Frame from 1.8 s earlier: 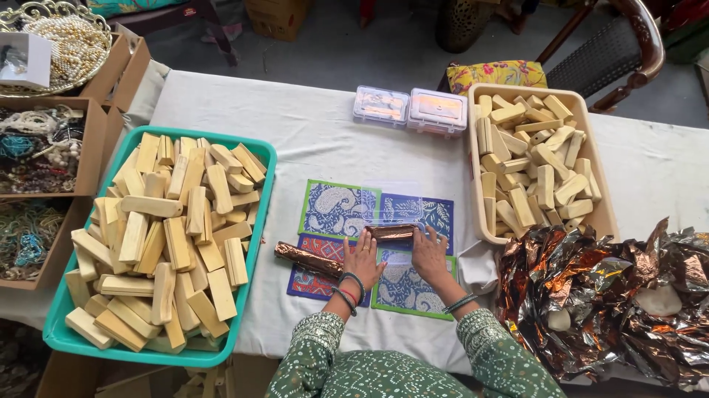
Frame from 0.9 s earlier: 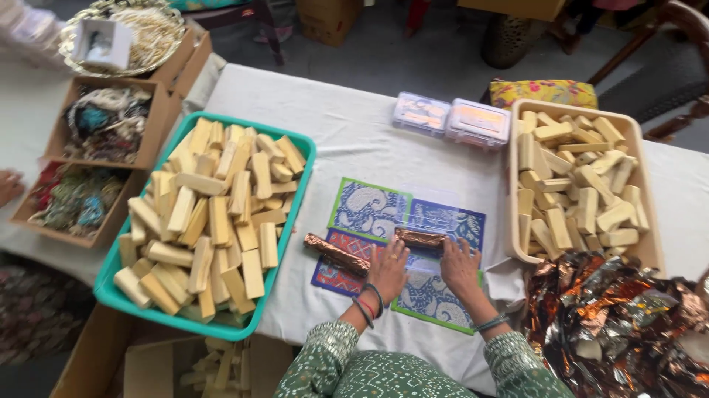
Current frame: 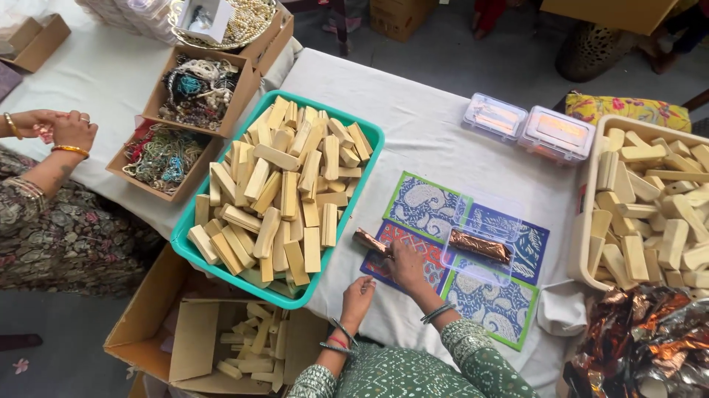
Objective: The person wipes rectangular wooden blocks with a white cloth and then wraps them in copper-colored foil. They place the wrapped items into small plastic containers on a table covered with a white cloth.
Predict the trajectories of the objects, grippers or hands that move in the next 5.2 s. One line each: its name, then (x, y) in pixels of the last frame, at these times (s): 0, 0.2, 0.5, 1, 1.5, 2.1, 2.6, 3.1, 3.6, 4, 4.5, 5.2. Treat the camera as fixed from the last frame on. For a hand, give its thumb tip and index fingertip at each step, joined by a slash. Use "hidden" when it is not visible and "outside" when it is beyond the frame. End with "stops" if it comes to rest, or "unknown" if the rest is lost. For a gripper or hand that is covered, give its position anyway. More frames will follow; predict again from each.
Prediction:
copper foil-wrapped block: (379, 248) (383, 254) (427, 270) (476, 257) (483, 261) (477, 269) (477, 270) (479, 259) (476, 256) (483, 257) (476, 254) (475, 254)
left hand: (373, 282)/(371, 277) (373, 275)/(372, 271) (388, 256)/(399, 257) (417, 257)/(415, 252) (464, 284)/(474, 255) (464, 276)/(460, 261) (461, 276)/(465, 258) (454, 266)/(460, 250) (459, 268)/(458, 247) (456, 271)/(457, 246) (454, 271)/(457, 246) (450, 272)/(456, 245)
right hand: (386, 261)/(391, 251) (390, 266)/(395, 246) (431, 276)/(429, 259) (484, 271)/(485, 259) (489, 275)/(487, 261) (488, 283)/(491, 264) (487, 289)/(493, 271) (489, 273)/(494, 258) (485, 273)/(489, 253) (508, 284)/(509, 270) (502, 283)/(499, 269) (505, 286)/(501, 259)

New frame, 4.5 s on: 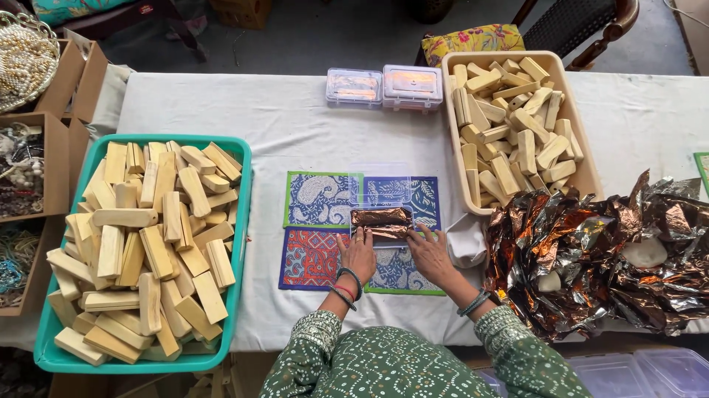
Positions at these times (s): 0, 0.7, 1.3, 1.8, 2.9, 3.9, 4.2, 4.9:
left hand: (372, 253)/(367, 228) (369, 255)/(366, 227) (364, 262)/(361, 238) (358, 260)/(359, 231) (372, 252)/(360, 229) (361, 255)/(351, 239) (361, 252)/(351, 236) (358, 242)/(355, 240)
right hand: (415, 249)/(409, 237) (419, 250)/(408, 227) (384, 248)/(369, 231) (379, 248)/(367, 226) (410, 236)/(406, 221) (412, 203)/(417, 197) (429, 180)/(414, 188) (404, 243)/(403, 226)

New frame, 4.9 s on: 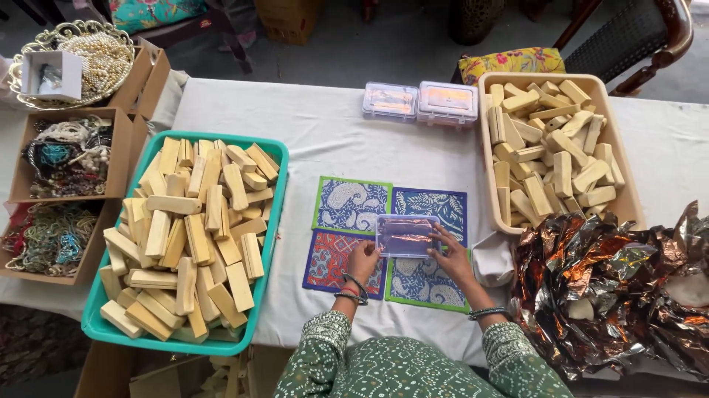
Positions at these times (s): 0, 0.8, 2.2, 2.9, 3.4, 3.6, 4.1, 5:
clear plastic hinged container: (407, 237) (401, 246) (399, 252) (407, 247) (372, 228) (371, 228) (360, 194) (317, 89)
copper foil-wrapped block: (407, 229) (401, 236) (397, 237) (398, 231) (378, 217) (382, 218) (373, 188) (322, 96)
copper foil-wrapped block: (407, 244) (398, 252) (396, 252) (396, 249) (376, 231) (380, 233) (371, 202) (321, 108)
left hand: (380, 248)/(378, 246) (376, 250)/(374, 250) (371, 255)/(367, 253) (371, 256)/(369, 248) (354, 237)/(350, 231) (358, 239)/(352, 233) (347, 206)/(345, 202) (300, 108)/(301, 106)
right hand: (427, 252)/(427, 234) (428, 261)/(431, 255) (425, 262)/(422, 258) (424, 257)/(419, 250) (365, 257)/(376, 231) (360, 252)/(365, 234) (393, 237)/(408, 218) (438, 247)/(451, 235)

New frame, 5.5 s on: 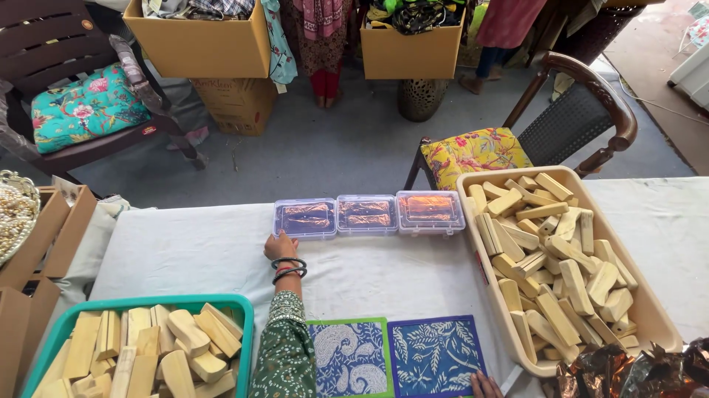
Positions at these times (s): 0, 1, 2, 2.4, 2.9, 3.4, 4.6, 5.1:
clear plastic hinged container: (306, 218) (321, 280) stops
left hand: (282, 229)/(286, 229) outside outside outside outside outside outside outside
right hand: (466, 380)/(477, 362) outside/(472, 389) outside outside outside outside outside outside

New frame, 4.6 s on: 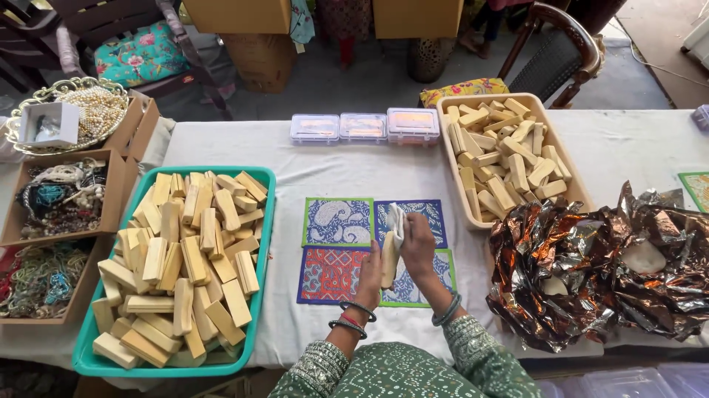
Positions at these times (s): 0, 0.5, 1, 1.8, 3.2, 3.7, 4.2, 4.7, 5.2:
rectangular wooden block: (389, 260) (397, 258) (391, 257) (391, 261) (383, 248) (370, 243) (363, 242) (379, 254) (358, 240)
white wiping cloth: (395, 224) (411, 235) (393, 242) (398, 229) (392, 233) (381, 234) (393, 254) (384, 218) (374, 261)
left hand: (373, 242)/(393, 258) (404, 268)/(401, 257) (391, 262)/(392, 254) (383, 244)/(401, 258) (373, 239)/(389, 243) (366, 236)/(376, 231) (354, 231)/(363, 229) (371, 240)/(386, 245) (355, 230)/(364, 229)
right hand: (404, 224)/(405, 221) (417, 231)/(415, 234) (396, 250)/(398, 236) (394, 230)/(394, 222) (390, 233)/(390, 222) (377, 237)/(380, 223) (392, 262)/(392, 245) (377, 213)/(374, 218) (368, 263)/(368, 248)

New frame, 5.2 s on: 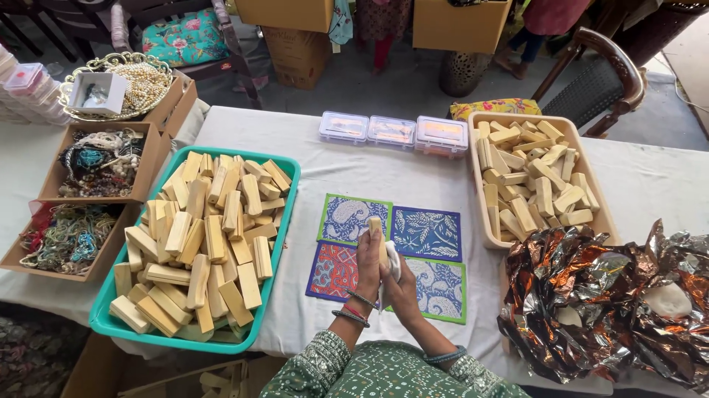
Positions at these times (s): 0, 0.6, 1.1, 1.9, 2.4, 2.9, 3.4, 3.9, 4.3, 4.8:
rectangular wooden block: (378, 241) (391, 263) (374, 242) (391, 237) (404, 254) (383, 240) (391, 246) (382, 247) (409, 239) (389, 238)
white wiping cloth: (391, 264) (395, 235) (393, 255) (396, 258) (417, 222) (384, 274) (400, 235) (410, 257) (424, 234) (420, 238)
left hand: (373, 231)/(382, 231) (385, 243)/(398, 248) (360, 228)/(371, 225) (381, 247)/(386, 234) (396, 253)/(410, 261) (360, 237)/(390, 242) (390, 244)/(403, 261) (356, 228)/(365, 222) (408, 262)/(413, 260) (385, 252)/(378, 248)
right hand: (383, 265)/(385, 250) (389, 235)/(391, 221) (380, 263)/(387, 247) (388, 268)/(394, 249) (410, 215)/(407, 218) (384, 283)/(378, 262) (400, 218)/(392, 221) (403, 249)/(398, 249) (436, 227)/(422, 228) (417, 241)/(417, 235)

